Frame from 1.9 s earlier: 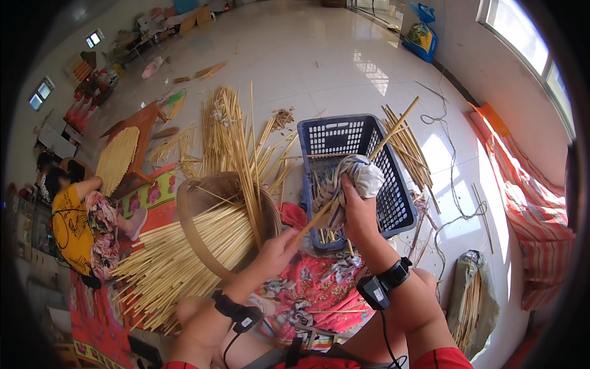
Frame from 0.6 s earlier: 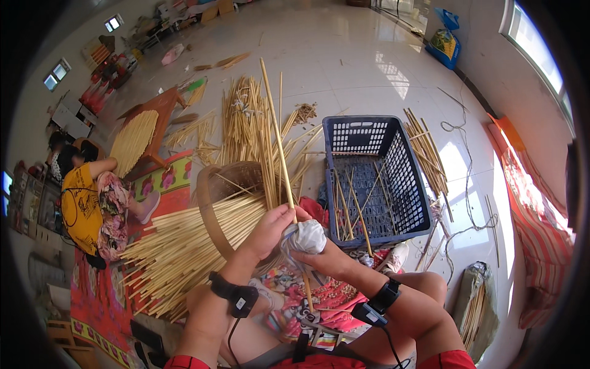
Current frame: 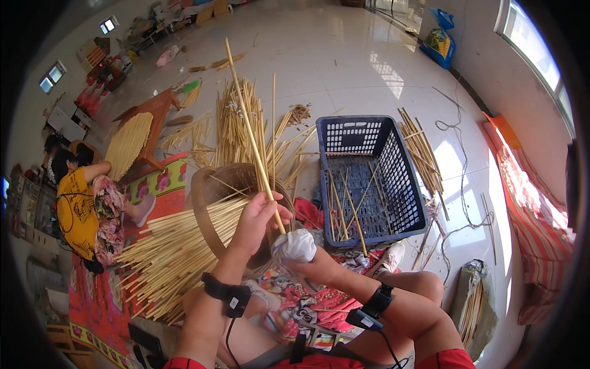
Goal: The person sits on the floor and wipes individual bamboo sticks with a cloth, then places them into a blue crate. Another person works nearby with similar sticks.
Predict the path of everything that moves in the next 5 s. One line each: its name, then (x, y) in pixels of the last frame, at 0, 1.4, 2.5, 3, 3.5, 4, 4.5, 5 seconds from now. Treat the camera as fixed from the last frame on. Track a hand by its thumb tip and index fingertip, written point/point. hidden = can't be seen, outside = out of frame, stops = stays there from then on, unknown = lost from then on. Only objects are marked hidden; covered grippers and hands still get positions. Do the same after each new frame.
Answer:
striped white cloth: (296, 247) hidden (307, 287) (306, 288) (308, 288) (296, 271) (326, 211) (382, 165)
bamboo stick: (257, 155) (375, 203) stops
bamboo stick: hidden hidden hidden hidden hidden (251, 159) (296, 164) (351, 190)
left hand: (274, 200)/(281, 197) (347, 226)/(349, 229) (267, 221)/(263, 216) (268, 217)/(262, 210) (273, 215)/(268, 213) (263, 195)/(263, 194) (283, 211)/(293, 215) (304, 237)/(306, 241)
right hand: (284, 263)/(281, 250) (317, 298)/(316, 297) (319, 286)/(316, 282) (319, 285)/(319, 284) (320, 287)/(316, 282) (303, 280)/(303, 268) (315, 212)/(312, 205) (374, 160)/(374, 153)

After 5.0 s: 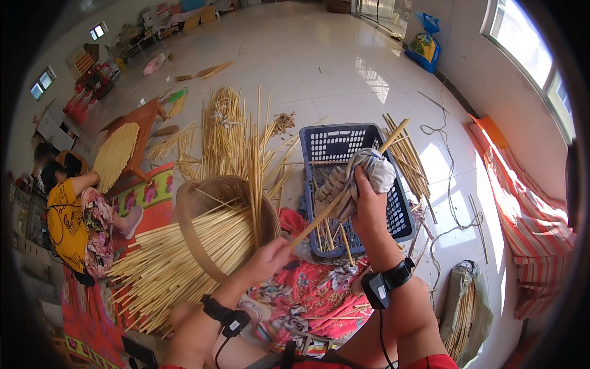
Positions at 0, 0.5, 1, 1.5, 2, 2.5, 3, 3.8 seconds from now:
striped white cloth: (367, 175) (393, 175) (361, 186) (366, 182) (398, 171) (347, 198) (391, 178) (301, 235)
bamboo stick: (336, 201) (349, 203) (343, 201) (340, 212) (345, 215) (345, 192) (361, 201) (291, 185)
left hand: (290, 249)/(292, 252) (291, 245)/(291, 235) (299, 244)/(299, 248) (304, 256)/(293, 273) (299, 255)/(295, 264) (308, 243)/(302, 241) (284, 252)/(288, 267) (271, 212)/(285, 218)
right hand: (359, 171)/(359, 164) (390, 164)/(388, 160) (353, 180)/(353, 174) (360, 180)/(358, 172) (398, 159)/(394, 155) (339, 192)/(343, 182) (392, 165)/(389, 161) (286, 247)/(283, 233)

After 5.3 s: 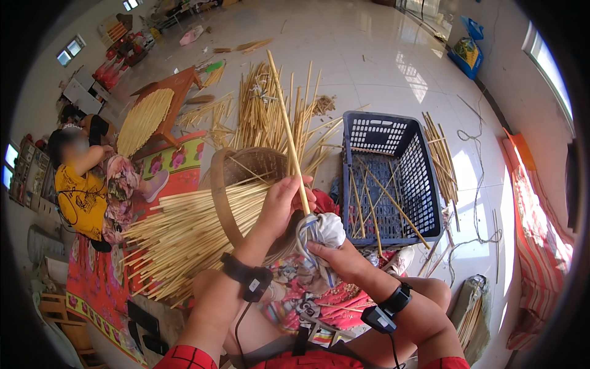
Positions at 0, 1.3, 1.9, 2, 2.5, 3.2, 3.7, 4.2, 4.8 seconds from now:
striped white cloth: (321, 234) (443, 172) (385, 196) (393, 187) (362, 199) (341, 219) (351, 212) (375, 197) (375, 193)
bamboo stick: (295, 161) (406, 195) (410, 181) (408, 175) (399, 156) (378, 195) (388, 211) hidden hidden
left hand: (299, 179)/(310, 180) (329, 238)/(330, 233) (326, 222)/(331, 208) (331, 225)/(335, 212) (333, 217)/(336, 225) (335, 224)/(338, 229) (352, 248)/(352, 251) (344, 244)/(342, 246) (290, 208)/(289, 210)
right hand: (307, 245)/(304, 232) (446, 161)/(445, 156) (373, 189)/(378, 181) (382, 182)/(386, 175) (349, 199)/(352, 187) (329, 227)/(329, 204) (341, 217)/(337, 200) (371, 197)/(367, 183) (380, 185)/(378, 176)

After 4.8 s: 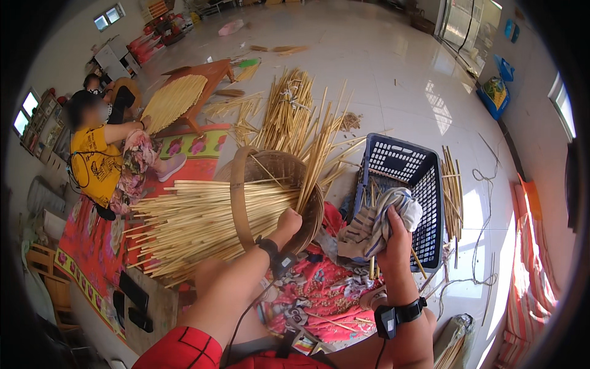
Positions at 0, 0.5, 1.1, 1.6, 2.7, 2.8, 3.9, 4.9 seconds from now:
striped white cloth: (387, 217) (400, 217) (389, 210) (385, 211) (429, 203) (435, 202) (396, 210) (410, 205)
bamboo stick: hidden hidden (298, 156) (361, 193) (386, 225) (390, 228) (392, 207) (400, 211)
left hand: (302, 215)/(301, 218) (298, 209)/(294, 208) (302, 190)/(300, 189) (334, 227)/(343, 226) (344, 247)/(349, 251) (345, 250)/(351, 258) (343, 241)/(341, 250) (342, 241)/(343, 250)
right hand: (394, 210)/(394, 202) (401, 209)/(400, 201) (391, 204)/(389, 196) (383, 204)/(380, 197) (427, 194)/(426, 189) (435, 193)/(433, 188) (387, 205)/(388, 198) (403, 199)/(403, 194)

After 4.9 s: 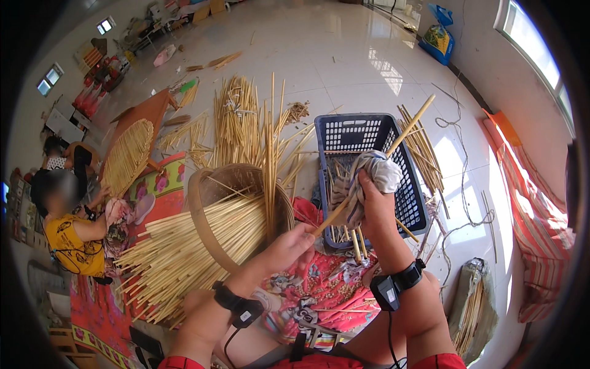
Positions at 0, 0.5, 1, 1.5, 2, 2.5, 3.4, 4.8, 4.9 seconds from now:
striped white cloth: (371, 177) (331, 203) (300, 236) (304, 235) (356, 187) (371, 179) (339, 200) (406, 172) (408, 172)
bamboo stick: (361, 186) (340, 155) (278, 173) (226, 168) (349, 189) (356, 187) (347, 177) (354, 212) (354, 212)
left hand: (312, 235)/(317, 244) (316, 239)/(314, 243) (285, 205)/(299, 208) (240, 183)/(248, 188) (311, 235)/(307, 231) (311, 234)/(313, 233) (310, 229)/(316, 244) (309, 225)/(308, 222) (304, 223)/(303, 220)
right hand: (360, 173)/(360, 167) (317, 208)/(321, 195) (288, 248)/(285, 232) (294, 244)/(294, 230) (346, 184)/(348, 177) (358, 176)/(358, 169) (324, 200)/(328, 189) (417, 155)/(410, 152) (420, 155)/(413, 151)

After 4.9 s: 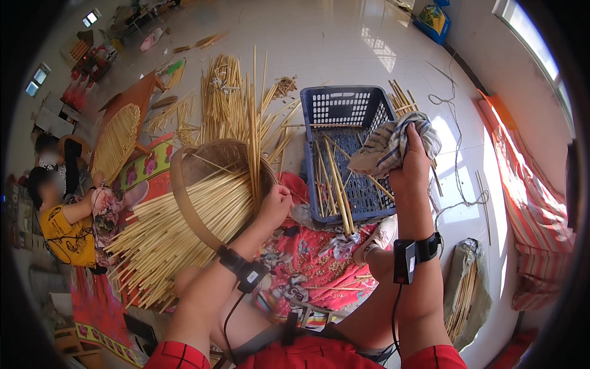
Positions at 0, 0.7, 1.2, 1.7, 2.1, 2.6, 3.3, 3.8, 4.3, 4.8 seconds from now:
striped white cloth: (397, 143) (416, 144) (409, 144) (391, 141) (334, 157) (358, 145) (348, 159) (421, 139) (371, 148) (399, 141)
bamboo stick: hidden hidden hidden (235, 137) (289, 172) (328, 155) (354, 145) (359, 176) (356, 157) (377, 153)
left hand: (290, 197)/(289, 194) (254, 192)/(248, 188) (252, 186)/(249, 188) (240, 144)/(242, 149) (281, 187)/(295, 190) (292, 203)/(295, 202) (303, 212)/(311, 214) (284, 223)/(290, 232) (298, 215)/(303, 226) (291, 215)/(290, 217)
right hand: (409, 125)/(402, 122) (433, 126)/(421, 122) (425, 125)/(415, 122) (400, 121)/(392, 118) (335, 137)/(329, 135) (364, 128)/(357, 124) (338, 153)/(339, 145) (430, 121)/(423, 119) (363, 139)/(362, 133) (399, 124)/(397, 121)

